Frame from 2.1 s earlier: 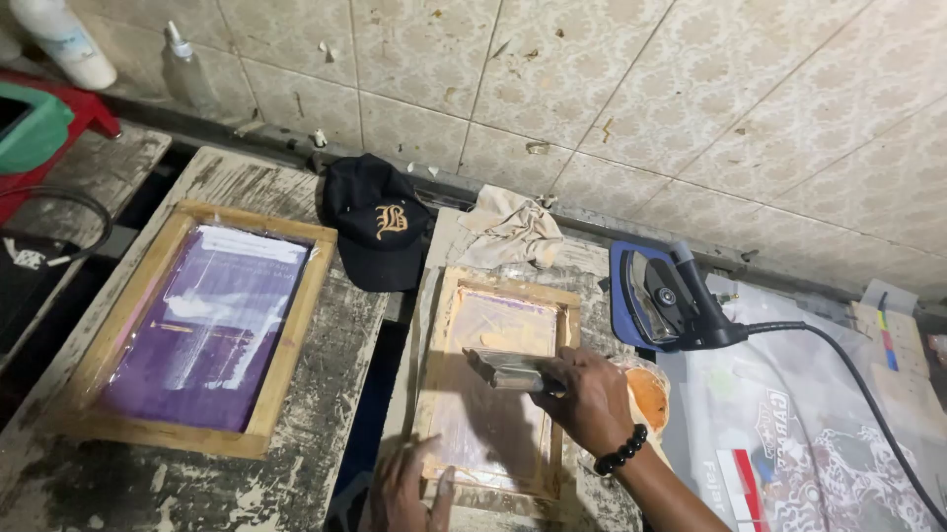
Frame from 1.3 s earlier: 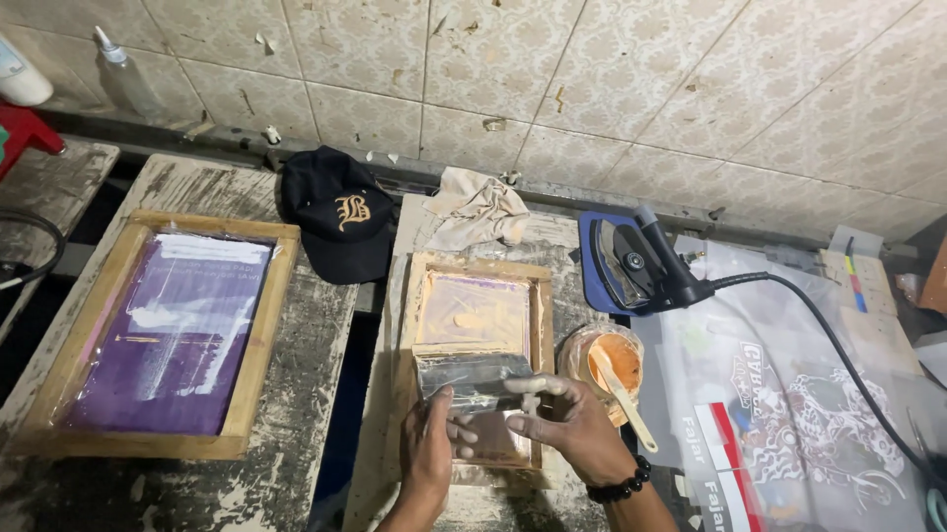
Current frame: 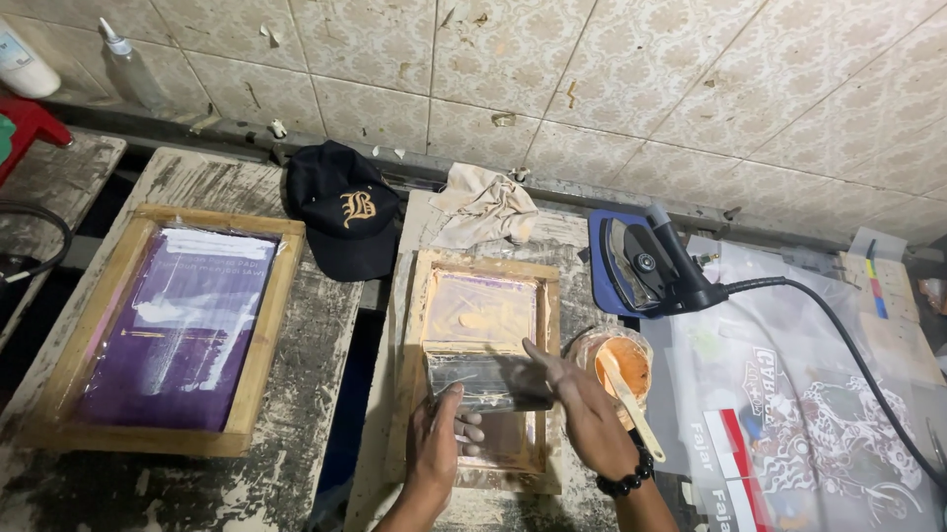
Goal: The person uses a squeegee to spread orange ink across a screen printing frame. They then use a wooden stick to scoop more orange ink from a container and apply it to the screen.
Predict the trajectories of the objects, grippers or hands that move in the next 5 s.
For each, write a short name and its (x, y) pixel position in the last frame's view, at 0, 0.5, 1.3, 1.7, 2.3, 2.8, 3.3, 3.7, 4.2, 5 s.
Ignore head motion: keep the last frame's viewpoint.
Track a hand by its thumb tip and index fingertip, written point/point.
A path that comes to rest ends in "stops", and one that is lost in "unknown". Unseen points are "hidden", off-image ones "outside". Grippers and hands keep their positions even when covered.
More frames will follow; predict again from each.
metal-handled squeegee: (488, 378) (492, 340) (481, 300) (478, 340) (488, 300) (489, 317) (493, 302) (472, 355) (478, 356) (484, 320)
left hand: (454, 389)/(466, 387) (483, 359)/(479, 364) (426, 455)/(398, 413) stops
right hand: (562, 370)/(527, 342) (517, 353)/(510, 339) (500, 306)/(485, 299) (496, 344)/(477, 324) (514, 301)/(500, 299) (512, 316)/(495, 304) (522, 300)/(502, 292) (485, 350)/(481, 350) (502, 352)/(477, 340) (504, 315)/(482, 303)

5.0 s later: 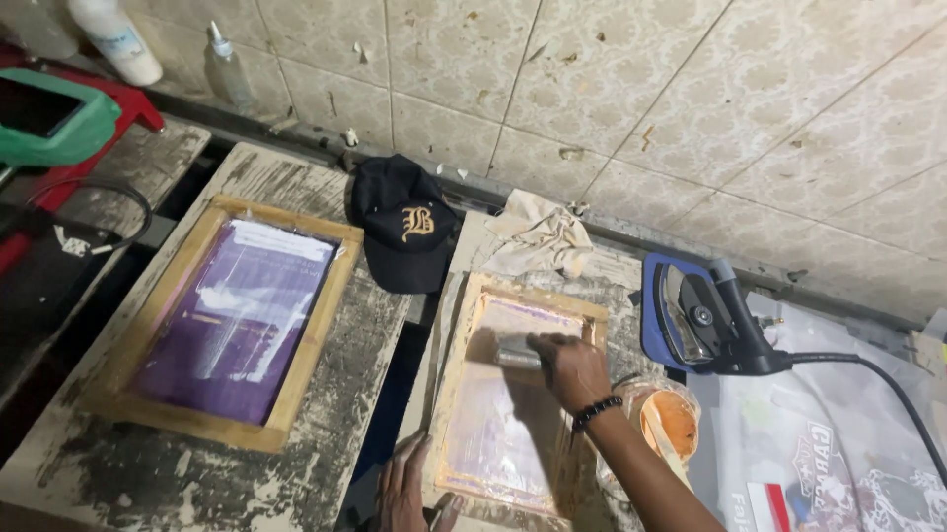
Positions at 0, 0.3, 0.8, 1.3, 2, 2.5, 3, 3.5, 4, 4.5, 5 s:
metal-handled squeegee: (527, 352) (508, 397) (511, 383) (510, 392) (521, 381) (526, 364) (510, 394) (524, 374) (508, 397) (516, 388) (526, 316)
left hand: (454, 481)/(432, 435) (455, 486)/(428, 435) (482, 513)/(429, 437) (483, 505)/(429, 432) (477, 508)/(428, 435) (481, 511)/(427, 437) (478, 508)/(428, 430) (481, 513)/(428, 433) (479, 513)/(429, 433) (480, 508)/(427, 434) (480, 517)/(429, 434)
right hand: (548, 350)/(527, 335) (536, 400)/(510, 379) (524, 387)/(515, 377) (523, 403)/(513, 379) (539, 385)/(529, 373) (544, 366)/(531, 349) (531, 390)/(523, 395) (543, 376)/(529, 361) (523, 394)/(515, 388) (536, 388)/(521, 372) (552, 316)/(530, 302)

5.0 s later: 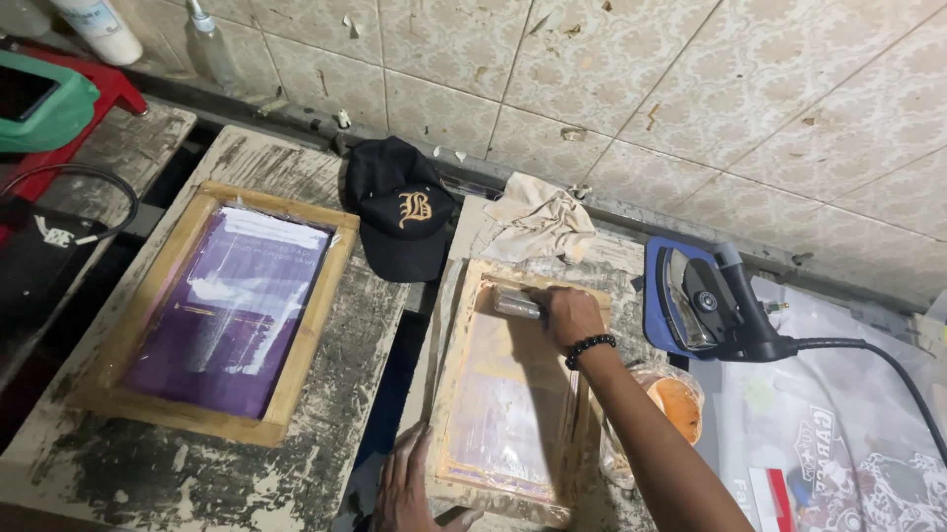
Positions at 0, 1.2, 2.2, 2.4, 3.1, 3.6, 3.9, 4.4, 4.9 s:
metal-handled squeegee: (525, 304) (525, 327) (527, 319) (513, 363) (527, 346) (498, 391) (506, 362) (549, 300) (539, 327)
right hand: (552, 304)/(530, 290) (556, 326)/(534, 319) (553, 319)/(538, 317) (524, 363)/(519, 355) (547, 351)/(537, 337) (514, 395)/(508, 384) (510, 390)/(515, 346) (577, 315)/(570, 324) (559, 325)/(550, 318)

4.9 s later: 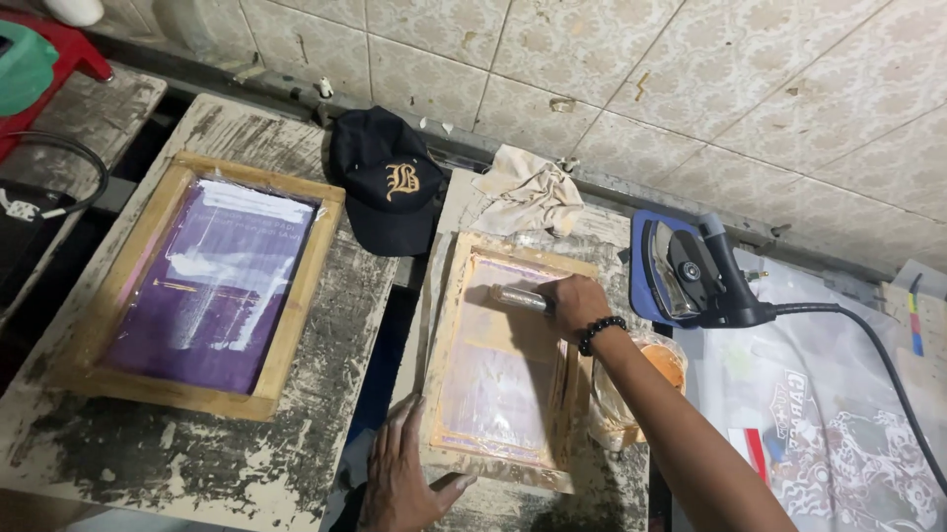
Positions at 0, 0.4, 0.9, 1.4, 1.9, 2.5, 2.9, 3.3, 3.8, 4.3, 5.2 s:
metal-handled squeegee: (528, 301) (524, 322) (557, 289) (516, 298) (515, 304) (513, 311) (514, 301) (512, 337) (518, 319) (501, 352) (536, 307)
right hand: (548, 299)/(540, 293) (542, 334)/(542, 341) (564, 319)/(564, 304) (530, 312)/(535, 312) (537, 302)/(520, 297) (527, 320)/(525, 304) (534, 300)/(521, 299) (525, 341)/(517, 323) (536, 321)/(522, 307) (520, 349)/(510, 346) (550, 316)/(548, 329)

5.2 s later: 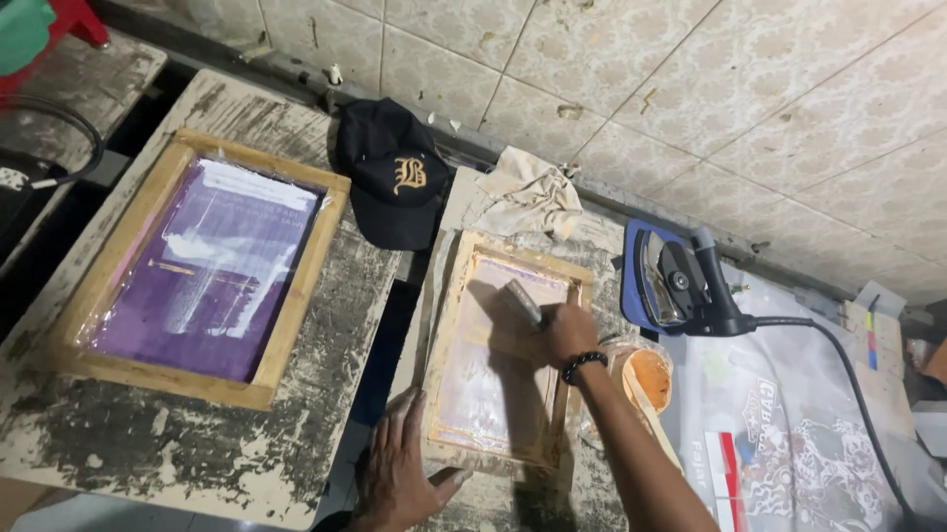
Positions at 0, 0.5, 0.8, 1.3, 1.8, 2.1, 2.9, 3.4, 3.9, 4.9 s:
metal-handled squeegee: (530, 307) (538, 283) (500, 311) (504, 293) (511, 326) (502, 355) (507, 320) (511, 291) (507, 346) (495, 357)
left hand: (470, 468)/(421, 393) (471, 465)/(418, 391) (474, 464)/(421, 391) (474, 464)/(418, 391) (471, 467)/(418, 393) (474, 465)/(420, 393) (470, 464)/(415, 393) (470, 465)/(417, 396) (453, 451)/(419, 396) (469, 465)/(418, 395)
right hand: (543, 317)/(540, 329) (553, 307)/(545, 297) (513, 318)/(505, 305) (526, 295)/(509, 286) (522, 328)/(519, 310) (528, 353)/(504, 343) (522, 323)/(516, 304) (538, 290)/(519, 283) (527, 343)/(511, 335) (511, 352)/(505, 352)

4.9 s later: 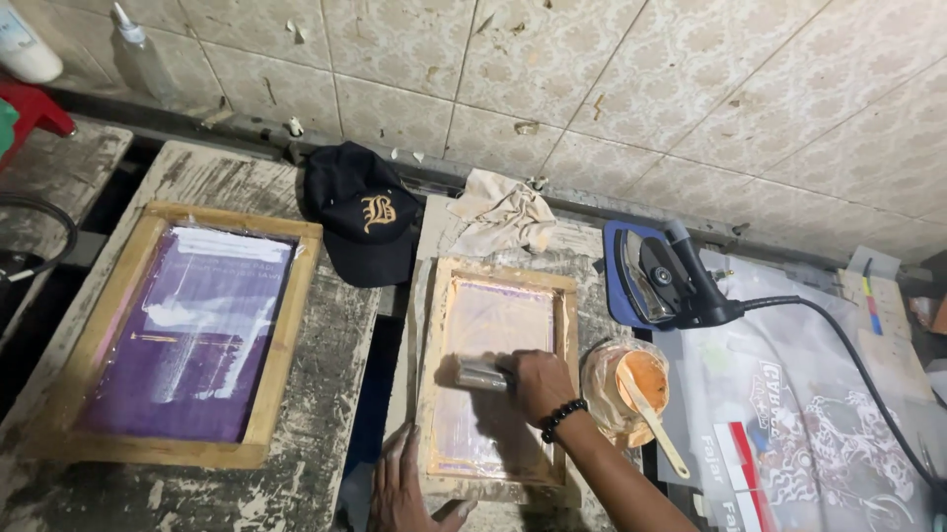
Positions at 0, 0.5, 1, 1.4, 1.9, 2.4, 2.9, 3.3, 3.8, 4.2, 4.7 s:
metal-handled squeegee: (490, 375) (495, 381) (489, 357) (492, 344) (500, 308) (488, 379) (534, 383) (549, 383) (513, 420) (429, 420) (445, 420)
wooden ink stick: (653, 418) (653, 418) (653, 418) (653, 418) (653, 418) (653, 418) (653, 418) (653, 418) (653, 418) (649, 417) (656, 477)
left hand: (475, 490)/(415, 425) (477, 492)/(417, 425) (474, 496)/(415, 426) (477, 486)/(417, 425) (478, 491)/(417, 425) (478, 494)/(416, 422) (467, 505)/(413, 420) (511, 531)/(495, 490) (464, 428)/(462, 405) (382, 386)/(365, 374) (408, 373)/(389, 355)
right hand: (505, 369)/(499, 369) (523, 380)/(498, 367) (510, 351)/(495, 343) (510, 351)/(503, 327) (526, 304)/(512, 300) (516, 373)/(500, 377) (543, 407)/(540, 393) (553, 392)/(575, 387) (486, 513)/(496, 458) (633, 438)/(672, 408) (697, 501)/(673, 492)

